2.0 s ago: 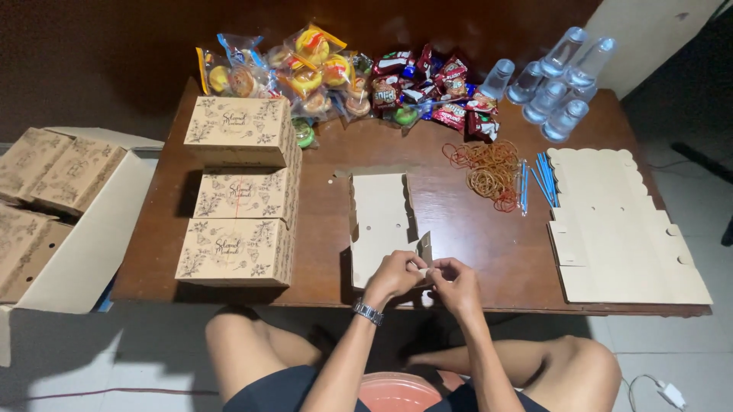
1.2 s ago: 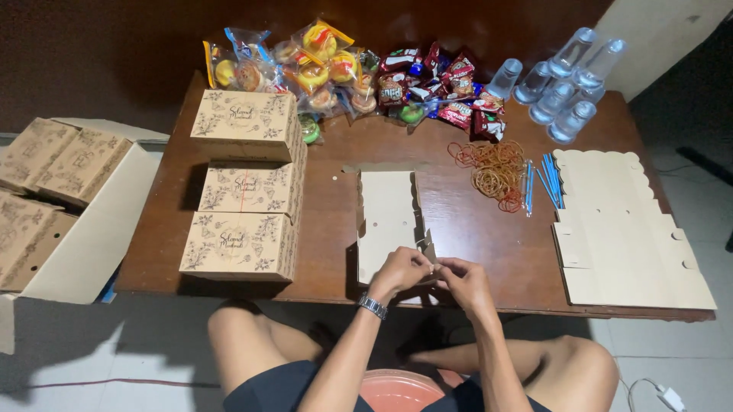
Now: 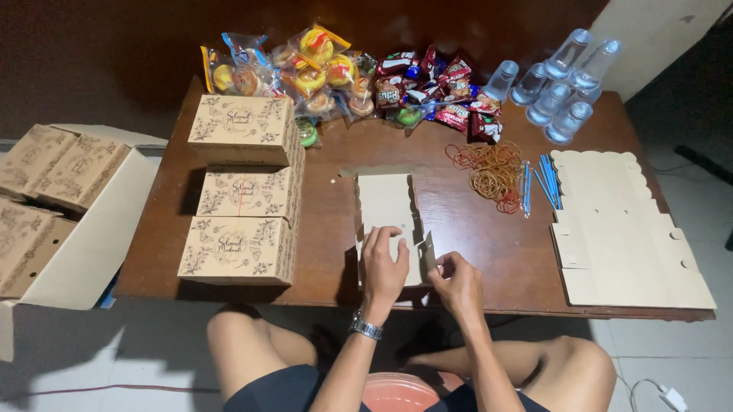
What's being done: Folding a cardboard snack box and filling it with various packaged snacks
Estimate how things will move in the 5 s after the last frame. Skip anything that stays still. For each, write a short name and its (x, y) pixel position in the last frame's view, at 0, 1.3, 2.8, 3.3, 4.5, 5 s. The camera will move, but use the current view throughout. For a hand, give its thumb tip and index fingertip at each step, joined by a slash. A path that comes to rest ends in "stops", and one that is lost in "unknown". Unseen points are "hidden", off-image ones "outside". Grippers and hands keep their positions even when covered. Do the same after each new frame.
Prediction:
foldable cardboard snack box: (389, 235) (394, 227) (406, 235) stops
left hand: (399, 241)/(401, 231) (372, 240)/(357, 228) (363, 241)/(373, 238) (366, 241)/(368, 233) (370, 247)/(363, 240) (367, 249)/(361, 241)
right hand: (432, 272)/(436, 266) (416, 249)/(433, 219) (374, 240)/(371, 239) (374, 245)/(370, 244) stops

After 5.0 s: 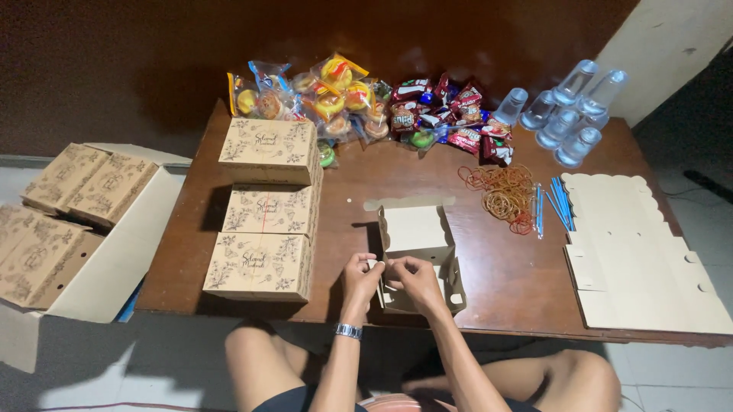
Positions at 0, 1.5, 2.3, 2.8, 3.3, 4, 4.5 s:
left hand: (382, 268)/(376, 260) (393, 269)/(384, 261) (391, 287)/(381, 252) (384, 282)/(376, 250) (427, 259)/(423, 250) (450, 275)/(454, 269) (449, 275)/(455, 265)
right hand: (390, 265)/(385, 264) (392, 267)/(388, 267) (390, 267)/(388, 268) (400, 268)/(393, 262) (458, 274)/(456, 276) stops

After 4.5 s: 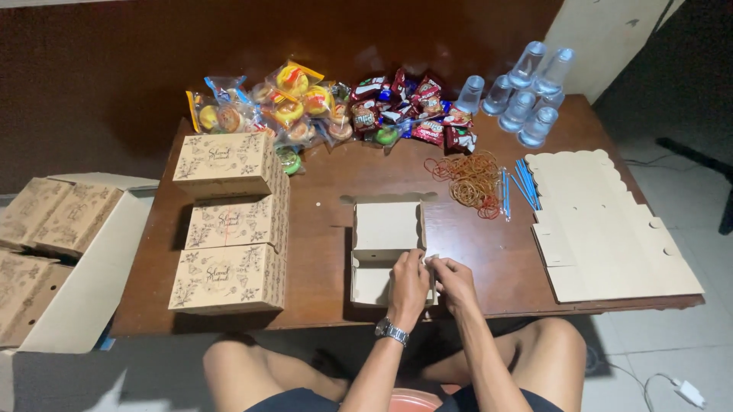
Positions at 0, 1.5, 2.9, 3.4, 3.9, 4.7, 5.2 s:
foldable cardboard snack box: (389, 254) (392, 257) (398, 263) stops
left hand: (418, 267)/(423, 256) (427, 261)/(420, 259) (353, 236)/(342, 196) (353, 240)/(341, 206) (355, 241)/(346, 211) (359, 233)/(361, 222) (363, 224)/(355, 224)
right hand: (430, 266)/(431, 269) (427, 263)/(430, 259) (423, 227)/(449, 209) (445, 230)/(454, 197) (444, 230)/(448, 206) (432, 222)/(440, 210) (444, 219)/(449, 210)

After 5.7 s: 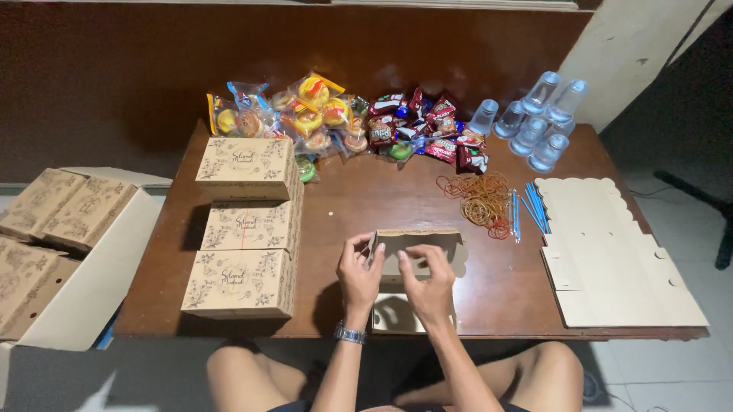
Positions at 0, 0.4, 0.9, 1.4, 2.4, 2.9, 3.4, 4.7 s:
foldable cardboard snack box: (415, 280) (419, 281) (419, 281) (424, 280) (427, 279) (414, 279) (413, 279) (397, 280)
left hand: (383, 248)/(371, 238) (380, 254)/(373, 239) (377, 248)/(370, 230) (385, 254)/(384, 238) (386, 255)/(385, 235) (369, 243)/(370, 226) (380, 249)/(356, 229) (439, 253)/(442, 248)
right hand: (399, 255)/(406, 252) (382, 244)/(380, 239) (390, 249)/(383, 245) (387, 250)/(387, 246) (392, 249)/(386, 245) (458, 257)/(470, 243) (461, 253)/(468, 241) (455, 254)/(451, 251)

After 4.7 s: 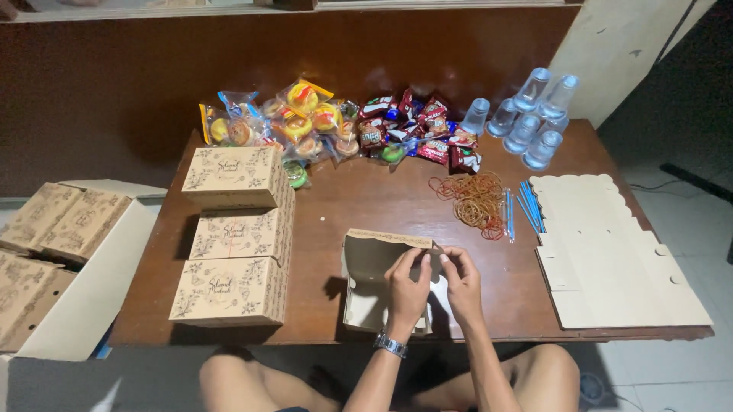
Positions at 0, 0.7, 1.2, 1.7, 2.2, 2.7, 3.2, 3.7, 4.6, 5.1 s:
left hand: (425, 256)/(429, 250) (426, 254)/(431, 251) (435, 258)/(431, 252) (434, 260)/(430, 255) (430, 258)/(430, 251) (426, 256)/(425, 257) (421, 256)/(426, 260) (422, 256)/(423, 257) (394, 271)/(399, 261) (383, 289)/(375, 264)
right hand: (445, 256)/(441, 252) (442, 255)/(439, 251) (439, 255)/(436, 251) (441, 252)/(434, 252) (434, 254)/(432, 249) (433, 256)/(433, 254) (434, 257)/(433, 257) (433, 259)/(432, 254) (424, 265)/(433, 245) (392, 296)/(395, 270)

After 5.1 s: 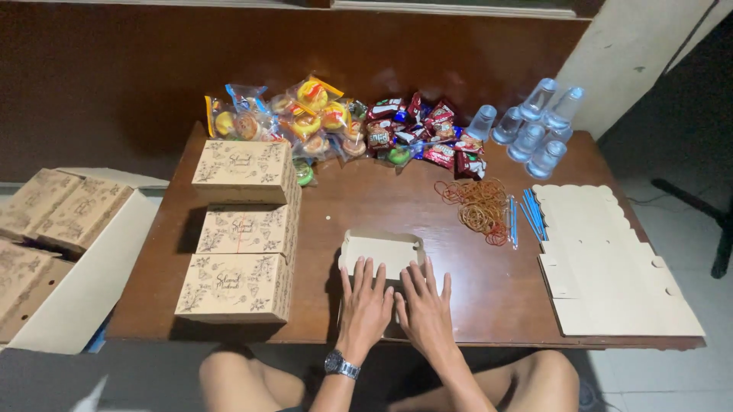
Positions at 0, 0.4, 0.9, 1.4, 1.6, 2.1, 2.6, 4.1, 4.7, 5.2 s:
foldable cardboard snack box: (381, 283) (385, 281) (391, 273) stops
yellow round cake in clear and orange wrapper: (313, 95) (313, 95) (313, 95) (313, 95) (313, 95) (313, 95) (313, 94) (401, 252) (406, 288) (398, 276)
left hand: (391, 290)/(383, 265) (379, 294)/(370, 268) (390, 285)/(379, 256) (393, 287)/(381, 256) (392, 275)/(380, 245) (353, 161)/(352, 149) (326, 120)/(311, 109) (390, 258)/(390, 236) (394, 310)/(378, 248) (377, 276)/(365, 252)
right hand: (399, 297)/(403, 271) (413, 292)/(408, 268) (424, 276)/(415, 254) (415, 274)/(414, 255) (414, 268)/(415, 245) (355, 151)/(348, 141) (337, 114)/(332, 109) (419, 261)/(425, 231) (421, 298)/(428, 255) (419, 292)/(442, 248)

